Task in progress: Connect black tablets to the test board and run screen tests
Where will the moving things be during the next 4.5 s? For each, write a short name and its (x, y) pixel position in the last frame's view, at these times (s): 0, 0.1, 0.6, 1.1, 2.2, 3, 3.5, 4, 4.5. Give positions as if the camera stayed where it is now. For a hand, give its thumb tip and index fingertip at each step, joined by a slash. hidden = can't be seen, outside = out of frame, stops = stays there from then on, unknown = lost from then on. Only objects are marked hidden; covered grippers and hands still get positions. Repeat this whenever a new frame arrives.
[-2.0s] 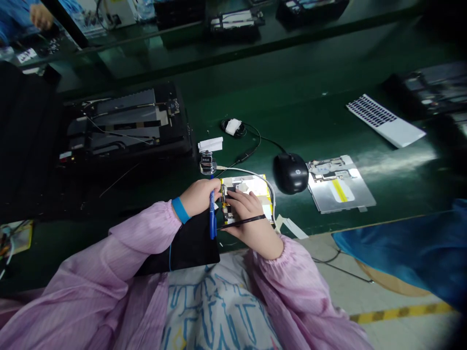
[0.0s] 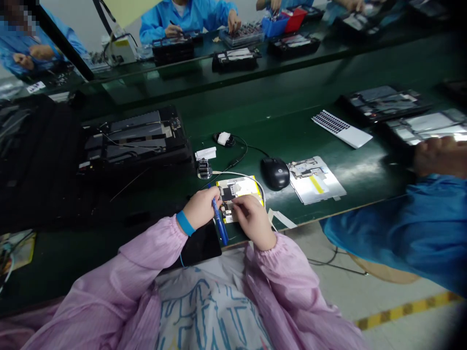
black tablet: (196, 244) (196, 244) (196, 244) (196, 244) (174, 240) (172, 244) (178, 244) (174, 248) (171, 245)
blue pen: (220, 221) (220, 221) (220, 220) (221, 221) (137, 240) (130, 240) (130, 240) (125, 244) (121, 245)
left hand: (218, 202)/(215, 205) (219, 202)/(216, 205) (219, 200)/(217, 205) (218, 201)/(218, 205) (138, 222)/(129, 224) (128, 222)/(125, 225) (130, 222)/(126, 225) (132, 226)/(125, 228) (131, 225)/(126, 228)
right hand: (235, 205)/(231, 204) (235, 207)/(228, 204) (232, 211)/(224, 202) (232, 212)/(223, 201) (230, 200)/(229, 187) (181, 273)/(173, 258) (187, 270)/(169, 245) (176, 274)/(150, 273) (176, 277)/(148, 265)

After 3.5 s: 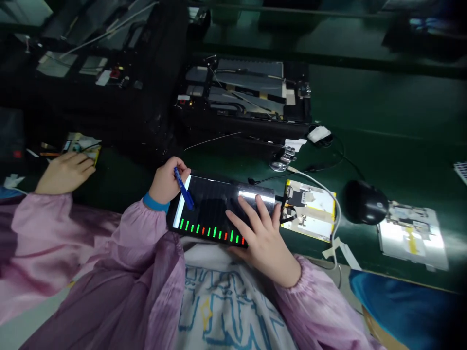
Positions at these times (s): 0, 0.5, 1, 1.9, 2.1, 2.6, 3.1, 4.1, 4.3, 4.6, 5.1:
blue pen: (183, 188) (179, 189) (176, 188) (157, 179) (159, 178) (168, 181) (169, 183) (171, 182) (172, 183) (171, 181) (184, 191)
clear protective film: hidden hidden hidden hidden (219, 214) (229, 215) (292, 214) (237, 252) (247, 232) (276, 215) (229, 206)
left hand: (189, 171)/(184, 171) (190, 175)/(184, 173) (192, 174)/(184, 175) (181, 166)/(176, 171) (180, 166)/(176, 172) (187, 173)/(176, 174) (190, 169)/(180, 173) (193, 168)/(183, 171) (194, 168)/(183, 170) (194, 167)/(184, 171) (203, 186)/(188, 175)
right hand: (229, 242)/(225, 212) (219, 241)/(197, 228) (219, 244)/(200, 220) (198, 177)/(197, 179) (187, 173)/(184, 175) (235, 196)/(234, 200) (352, 209)/(362, 207) outside/(195, 300) (283, 293)/(269, 232) (363, 189)/(343, 171) (216, 236)/(203, 213)

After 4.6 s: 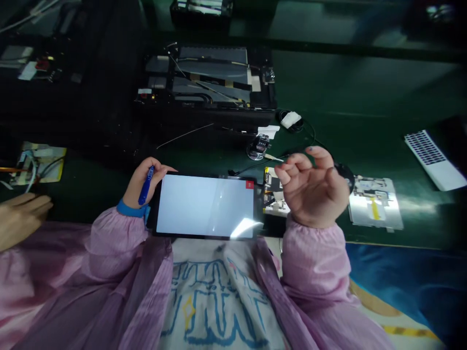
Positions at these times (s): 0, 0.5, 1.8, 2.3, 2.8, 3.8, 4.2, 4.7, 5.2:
blue pen: (146, 186) (162, 194) (155, 194) (153, 195) (150, 195) (147, 187) (147, 189) (148, 189) (141, 185)
clear protective film: (252, 206) (207, 204) (274, 182) (211, 205) (202, 206) hidden hidden hidden hidden
left hand: (169, 167)/(160, 173) (181, 186)/(164, 177) (172, 175)/(169, 175) (169, 175)/(168, 176) (166, 173)/(166, 175) (163, 169)/(166, 170) (165, 169)/(165, 172) (165, 170)/(165, 172) (159, 164)/(158, 164)
right hand: (323, 171)/(306, 156) (197, 236)/(181, 214) (315, 149)/(326, 142) (237, 196)/(233, 182) (195, 225)/(188, 195) (250, 231)/(249, 195) (226, 248)/(215, 219) (217, 242)/(208, 231) (271, 154)/(269, 156)

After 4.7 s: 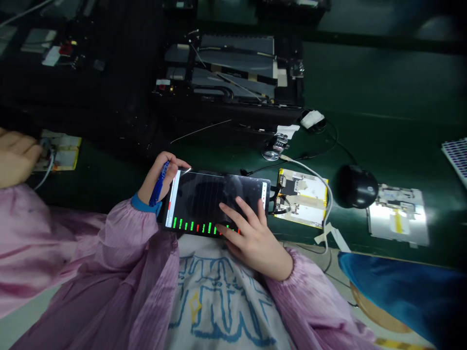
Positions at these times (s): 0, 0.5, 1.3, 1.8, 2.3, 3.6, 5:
black tablet: (217, 204) (213, 201) (214, 196) (214, 195) (214, 196) (214, 201) (210, 200)
blue pen: (159, 183) (153, 178) (160, 176) (161, 175) (161, 177) (154, 176) (145, 178)
white USB cable: (328, 186) (287, 155) (330, 189) (332, 188) (329, 188) (321, 192) (313, 192)
left hand: (177, 164)/(176, 166) (172, 158)/(169, 158) (179, 159)/(166, 154) (179, 158)/(167, 152) (180, 158)/(169, 154) (175, 158)/(167, 158) (180, 161)/(159, 160)
right hand: (225, 241)/(216, 229) (288, 153)/(286, 155) (280, 206)/(280, 206) (280, 206)/(277, 206) (278, 205)/(274, 207) (270, 209)/(267, 208) (274, 210)/(266, 205)

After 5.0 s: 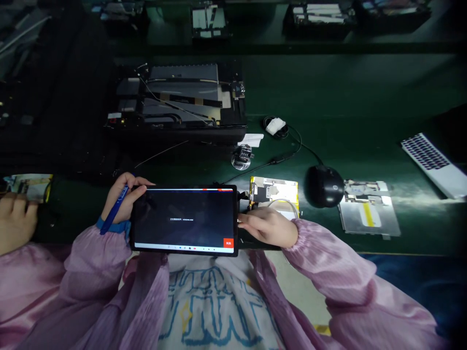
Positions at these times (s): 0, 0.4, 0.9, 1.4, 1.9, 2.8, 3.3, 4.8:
white USB cable: (282, 201) (283, 202) (285, 163) (299, 188) stops
thin black audio cable: (277, 159) (277, 159) (277, 159) (277, 160) (273, 163) (277, 161) (274, 166) (279, 148)
right hand: (241, 226)/(235, 221) (240, 226)/(235, 221) (272, 169)/(273, 150) (231, 182)/(227, 178) (242, 219)/(240, 215) (243, 219)/(236, 216) (242, 222)/(236, 219) (278, 158)/(282, 149)

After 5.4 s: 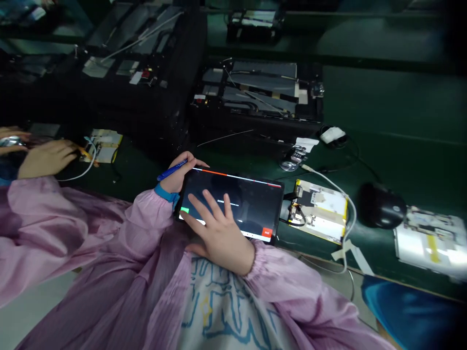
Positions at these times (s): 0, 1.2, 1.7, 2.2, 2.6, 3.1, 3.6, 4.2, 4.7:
black tablet: (231, 204) (231, 199) (241, 192) (240, 194) (240, 193) (238, 195) (238, 196) (236, 196) (231, 194)
blue pen: (172, 169) (171, 168) (166, 160) stops
left hand: (199, 158)/(191, 164) (199, 155)/(191, 161) (195, 151)/(188, 158) (192, 150)/(185, 158) (197, 149)/(190, 156) stops
right hand: (188, 244)/(183, 212) (250, 215)/(288, 179) (317, 192)/(307, 178) unknown

